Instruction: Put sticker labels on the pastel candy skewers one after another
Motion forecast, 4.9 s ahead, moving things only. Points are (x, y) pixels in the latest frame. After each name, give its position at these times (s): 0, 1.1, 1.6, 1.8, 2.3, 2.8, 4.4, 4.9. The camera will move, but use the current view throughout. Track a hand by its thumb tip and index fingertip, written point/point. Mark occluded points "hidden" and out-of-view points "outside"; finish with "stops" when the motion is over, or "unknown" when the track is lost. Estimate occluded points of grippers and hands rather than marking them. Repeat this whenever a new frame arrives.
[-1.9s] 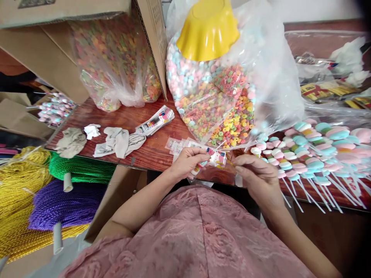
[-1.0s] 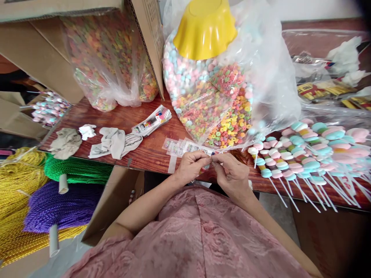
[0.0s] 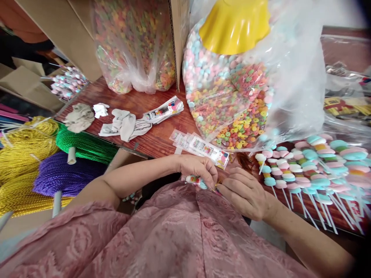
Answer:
wrapped pastel candy skewer: (198, 182) (229, 151) (213, 140) (196, 163) (135, 192) hidden hidden hidden
pastel candy skewer: hidden hidden hidden hidden hidden (365, 156) (239, 157) (227, 159)
clear printed candy wrapper: hidden hidden hidden hidden (206, 148) (206, 148) (211, 150) (212, 152)
left hand: (216, 194)/(213, 189) (226, 154)/(231, 151) (214, 138)/(215, 106) (185, 140)/(190, 116) (131, 188)/(136, 184) (209, 155)/(212, 155) (208, 150)/(204, 152) (209, 154)/(206, 156)
right hand: (224, 194)/(212, 196) (237, 146)/(228, 148) (213, 155)/(214, 163) (195, 152)/(200, 158) (175, 176)/(170, 177) outside (270, 175)/(261, 171) (259, 171)/(247, 169)

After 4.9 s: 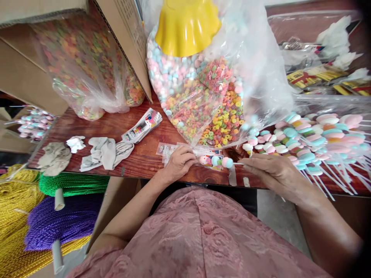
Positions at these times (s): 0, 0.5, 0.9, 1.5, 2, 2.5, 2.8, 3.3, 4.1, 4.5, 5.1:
pastel candy skewer: (216, 161) (211, 164) (209, 169) (206, 162) (205, 169) (199, 161) (197, 165) (202, 167) (195, 175) (180, 195) (156, 163)
clear printed candy wrapper: (199, 158) (208, 164) (205, 168) (206, 161) (207, 167) (203, 161) (200, 164) (200, 168) (193, 183) (174, 200) (151, 168)
left hand: (198, 160)/(196, 162) (205, 172)/(205, 160) (212, 178)/(209, 171) (208, 165)/(200, 162) (214, 186)/(208, 172) (214, 176)/(212, 155) (211, 157)/(209, 157) (205, 154)/(206, 154) (197, 158)/(198, 163) (196, 185)/(193, 190) (159, 155)/(161, 157)
right hand: (247, 167)/(237, 166) (246, 168)/(230, 165) (247, 171)/(231, 170) (229, 165)/(233, 175) (227, 167)/(223, 170) (214, 163)/(217, 170) (213, 153)/(216, 159) (203, 161)/(207, 161) (204, 151)/(196, 146) (199, 176)/(194, 177) (185, 130)/(186, 133)

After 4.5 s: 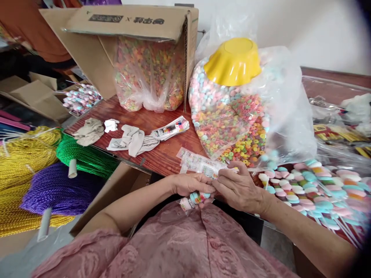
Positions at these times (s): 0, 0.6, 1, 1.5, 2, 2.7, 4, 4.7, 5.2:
pastel candy skewer: (197, 198) (181, 163) (180, 160) (184, 160) (210, 171) (225, 174) (205, 203) (220, 175) (228, 174)
clear printed candy wrapper: (194, 200) (179, 166) (179, 165) (182, 164) (210, 172) (225, 174) (204, 203) (220, 173) (227, 179)
left hand: (219, 192)/(210, 197) (186, 156)/(185, 159) (184, 151)/(182, 154) (190, 152)/(189, 153) unknown
right hand: (218, 186)/(212, 186) (208, 142)/(207, 146) (206, 144)/(204, 144) (202, 147)/(200, 149) (220, 166)/(220, 172) (246, 169)/(237, 165) (236, 213)/(222, 211) (232, 185)/(228, 190) (226, 171)/(225, 176)

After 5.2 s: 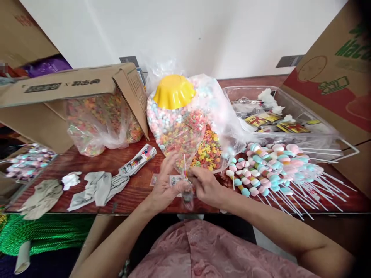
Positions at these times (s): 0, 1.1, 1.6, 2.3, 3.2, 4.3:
pastel candy skewer: hidden hidden hidden (234, 195) (245, 181) (208, 188)
clear printed candy wrapper: hidden (184, 184) (184, 184) (184, 184) (189, 187) (196, 192)
left hand: (183, 181)/(183, 160) (195, 193)/(196, 192) (190, 189)/(191, 192) (187, 192)/(189, 193) (187, 185)/(188, 186) (203, 208)/(202, 194)
right hand: (188, 186)/(187, 191) (244, 179)/(231, 175) (239, 175)/(230, 175) (248, 192)/(246, 191) (265, 173)/(267, 177) (230, 180)/(228, 180)

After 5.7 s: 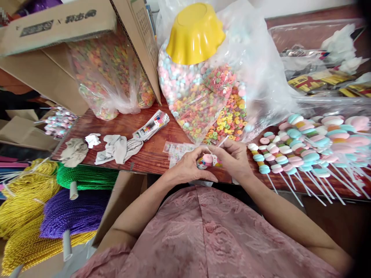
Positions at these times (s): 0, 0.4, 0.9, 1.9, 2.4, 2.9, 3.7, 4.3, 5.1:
pastel candy skewer: (206, 161) (206, 158) (203, 161) (200, 157) (199, 160) (202, 165) (198, 177) (199, 171) (209, 172)
clear printed candy wrapper: (205, 161) (205, 159) (202, 162) (200, 157) (199, 162) (201, 167) (196, 179) (198, 171) (209, 172)
left hand: (218, 179)/(213, 161) (213, 169)/(207, 165) (218, 176)/(209, 169) (210, 151)/(206, 163) (202, 145)/(205, 141) unknown
right hand: (209, 148)/(216, 157) (213, 145)/(221, 156) (206, 144)/(207, 146) (204, 141)/(201, 145) (205, 150)/(204, 155) (205, 155)/(204, 160) (216, 161)/(209, 159) (226, 166)/(221, 168) (231, 172)/(225, 171)

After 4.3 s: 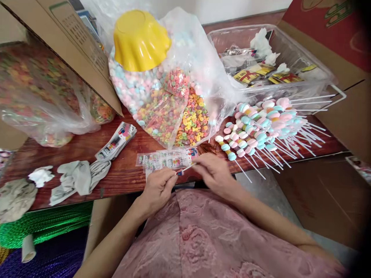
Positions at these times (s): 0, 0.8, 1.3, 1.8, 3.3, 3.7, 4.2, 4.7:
pastel candy skewer: (173, 178) (182, 176) (171, 180) (176, 170) (160, 203) (134, 211) hidden hidden
clear printed candy wrapper: (173, 178) (183, 176) (171, 180) (177, 168) (161, 207) (136, 214) hidden hidden
left hand: (175, 177)/(176, 186) (186, 173)/(186, 182) (176, 172)/(176, 179) (177, 169)/(176, 180) (160, 161)/(159, 141) (133, 207)/(139, 193) (126, 210)/(131, 201) (180, 164)/(183, 164)
right hand: (197, 165)/(195, 168) (202, 170)/(196, 171) (184, 170)/(172, 168) (178, 172)/(183, 174) (157, 177)/(161, 183) (122, 200)/(126, 197) (167, 185)/(164, 184) (242, 163)/(241, 162)

